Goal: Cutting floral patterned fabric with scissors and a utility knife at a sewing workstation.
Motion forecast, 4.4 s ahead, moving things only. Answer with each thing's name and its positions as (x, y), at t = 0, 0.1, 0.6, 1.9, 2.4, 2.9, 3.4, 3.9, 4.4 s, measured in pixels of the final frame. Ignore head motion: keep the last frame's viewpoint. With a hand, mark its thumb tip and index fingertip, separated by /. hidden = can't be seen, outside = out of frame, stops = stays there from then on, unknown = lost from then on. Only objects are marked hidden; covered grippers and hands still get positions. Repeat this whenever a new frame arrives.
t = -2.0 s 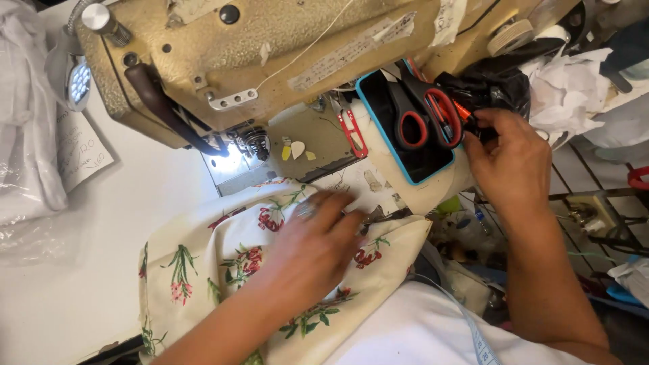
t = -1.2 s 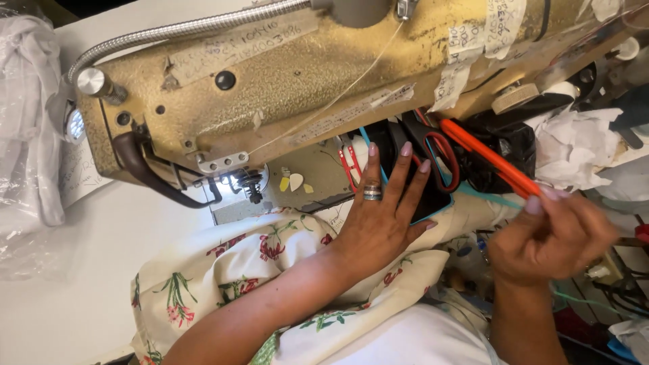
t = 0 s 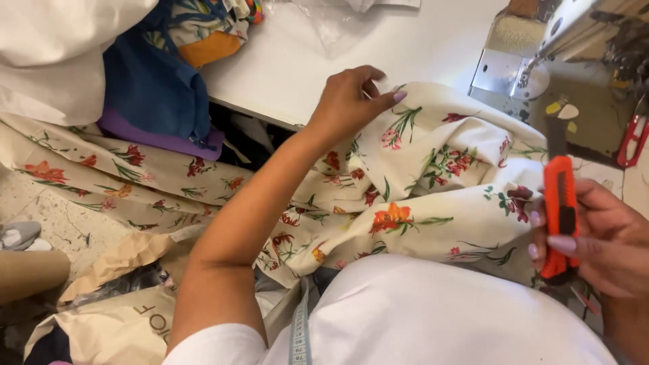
orange utility knife: (560, 208) (538, 181) (427, 130) (526, 124) (512, 120) (535, 136) (539, 133) (528, 139) (526, 144)
cream floral fabric: (416, 188) (415, 188) (367, 168) (446, 177) (449, 178) (464, 182) (454, 187) stops
left hand: (404, 97)/(391, 87) (412, 106)/(393, 110) (475, 165)/(480, 175) (486, 89)/(487, 104) (485, 90)/(485, 106) (501, 95)/(500, 93) (497, 127)/(506, 96) (496, 139)/(511, 98) (492, 143)/(516, 94)
right hand: (559, 241)/(546, 194) (537, 195)/(521, 164) (453, 179)/(455, 134) (505, 124)/(513, 87) (508, 131)/(508, 99) (517, 144)/(515, 109) (521, 139)/(518, 108) (511, 143)/(508, 116) (510, 150)/(503, 121)

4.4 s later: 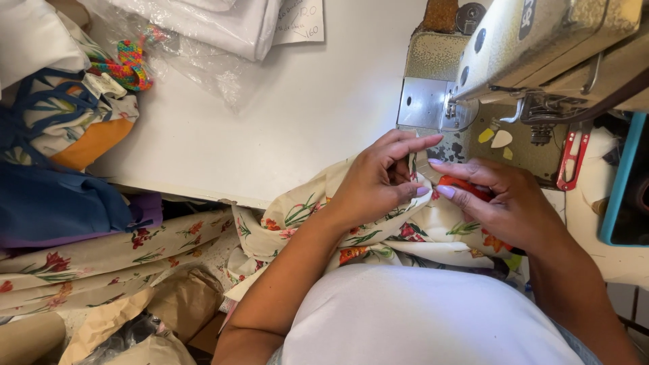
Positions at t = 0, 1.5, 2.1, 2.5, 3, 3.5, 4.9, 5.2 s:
orange utility knife: (461, 188) (469, 214) (469, 231) (470, 241) (465, 228) (454, 227) (459, 200) (467, 210)
cream floral fabric: (401, 228) (407, 248) (402, 259) (399, 265) (400, 266) (394, 261) (388, 240) (392, 237)
left hand: (426, 193)/(440, 142) (418, 228)/(438, 159) (415, 236)/(441, 163) (419, 232)/(436, 173) (425, 230)/(443, 182) (399, 233)/(430, 176) (400, 205)/(408, 157) (405, 198)/(416, 166)
right hand: (446, 194)/(435, 164) (450, 220)/(437, 188) (451, 238)/(438, 210) (450, 251)/(439, 221) (450, 236)/(440, 202) (438, 236)/(428, 206) (447, 185)/(417, 185) (440, 187)/(432, 186)

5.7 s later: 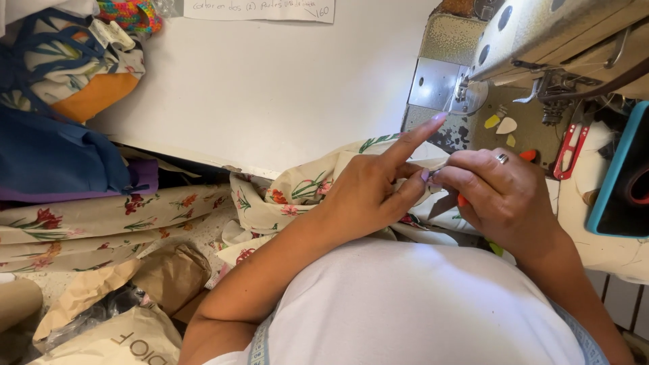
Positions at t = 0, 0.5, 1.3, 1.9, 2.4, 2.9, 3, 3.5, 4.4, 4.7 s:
orange utility knife: (463, 199) (490, 210) (580, 250) (514, 132) (414, 240) (437, 360) (472, 329) (468, 256) (465, 186) (469, 186)
cream floral fabric: (411, 213) (412, 197) (346, 258) (387, 245) (280, 267) (322, 290) (371, 260) (398, 232) (397, 225) (398, 227)
left hand: (422, 175)/(437, 116) (426, 155)/(426, 101) (207, 247)/(221, 237) (352, 254)/(351, 184) (375, 183)/(413, 175) (198, 147)/(173, 96) (319, 150)/(309, 113) (430, 176)/(433, 117) (430, 188)/(431, 140) (427, 192)/(430, 132)
right hand: (470, 172)/(443, 174) (456, 207)/(465, 207) (537, 211)/(551, 223) (454, 110)/(509, 139) (324, 256)/(291, 233) (364, 350)/(402, 341) (415, 310)/(437, 307) (430, 265)/(437, 237) (434, 177)/(432, 149) (431, 181)/(431, 153)

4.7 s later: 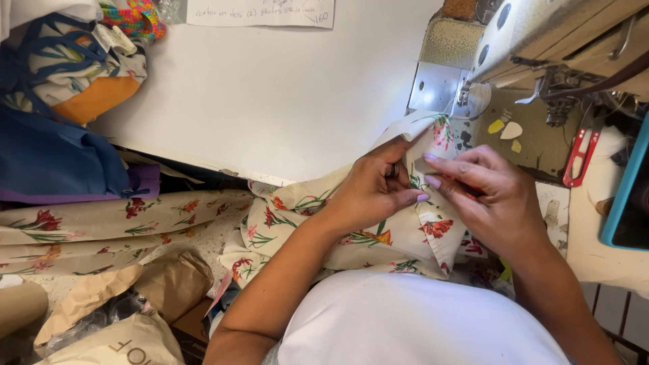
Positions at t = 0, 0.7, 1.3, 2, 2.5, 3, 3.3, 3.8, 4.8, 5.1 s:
orange utility knife: (469, 190) (472, 195) (478, 197) (477, 198) (475, 210) (474, 217) (477, 225) (505, 214) (463, 215) (491, 213)
cream floral fabric: (396, 231) (394, 238) (405, 239) (401, 244) (397, 246) (397, 248) (398, 249) (401, 242) (403, 248) (400, 239)
left hand: (425, 196)/(428, 134) (428, 200)/(433, 140) (431, 211)/(442, 141) (430, 219)/(445, 142) (432, 223)/(416, 194) (430, 223)/(410, 200) (432, 226)/(412, 196) (428, 213)/(430, 148) (408, 202)/(430, 144) (407, 193)/(411, 133)
right hand: (429, 184)/(429, 156) (435, 197)/(432, 170) (440, 194)/(442, 166) (444, 195)/(445, 169) (444, 210)/(442, 183) (439, 220)/(438, 192) (442, 227)/(438, 199) (470, 219)/(470, 183) (420, 215)/(435, 216) (451, 204)/(459, 214)

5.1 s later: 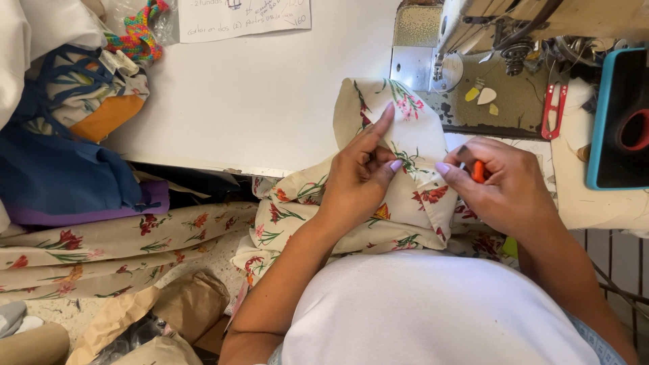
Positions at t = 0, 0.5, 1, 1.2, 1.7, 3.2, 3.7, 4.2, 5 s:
orange utility knife: (478, 171) (458, 196) (505, 216) (511, 200) (481, 111) (499, 131) hidden hidden (505, 125)
cream floral fabric: (398, 208) (394, 210) (391, 206) (394, 214) (401, 228) (337, 180) (264, 243) (365, 248) (340, 180)
left hand: (398, 165)/(393, 109) (393, 146)/(390, 106) (393, 141)/(398, 110) (384, 145)/(384, 110) (410, 186)/(421, 163) (424, 148)/(433, 129) (416, 216)/(399, 145) (250, 267)/(254, 267) (316, 111)/(326, 97)
right hand: (440, 169)/(449, 178) (427, 190)/(427, 201) (463, 213)/(467, 201) (465, 191)/(482, 168) (457, 110)/(473, 83) (481, 171)/(500, 169) unknown

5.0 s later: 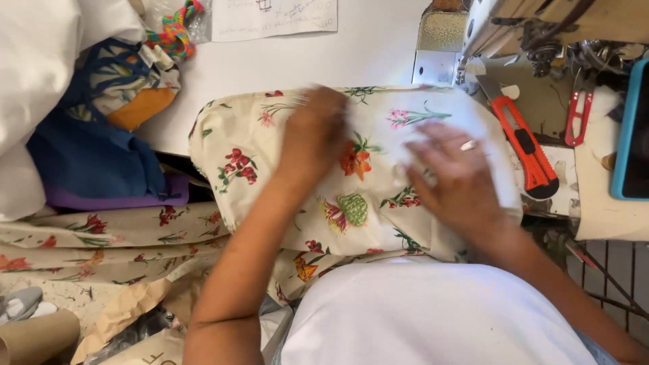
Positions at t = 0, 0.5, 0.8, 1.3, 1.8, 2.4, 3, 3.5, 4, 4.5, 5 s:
cream floral fabric: (355, 188) (354, 170) (350, 183) (353, 194) (369, 237) (354, 199) (354, 178) (323, 166) (323, 165) (321, 165) (307, 179)
left hand: (334, 120)/(345, 107) (358, 121)/(341, 72) (341, 100)/(340, 94) (277, 109)/(279, 117) (264, 260)/(273, 218) (309, 97)/(280, 105) (350, 135)/(338, 97) (427, 144)/(433, 138) (417, 131)/(405, 134) (426, 133)/(412, 137) (434, 141)/(429, 165)
right hand: (404, 165)/(406, 146) (418, 180)/(435, 135) (445, 131)/(455, 96) (443, 172)/(440, 195) (489, 246)/(474, 246) (476, 170)/(485, 199) (436, 168)/(439, 141) (449, 123)/(449, 117) (449, 142)/(443, 132) (460, 144)/(445, 139) (460, 170)/(455, 141)

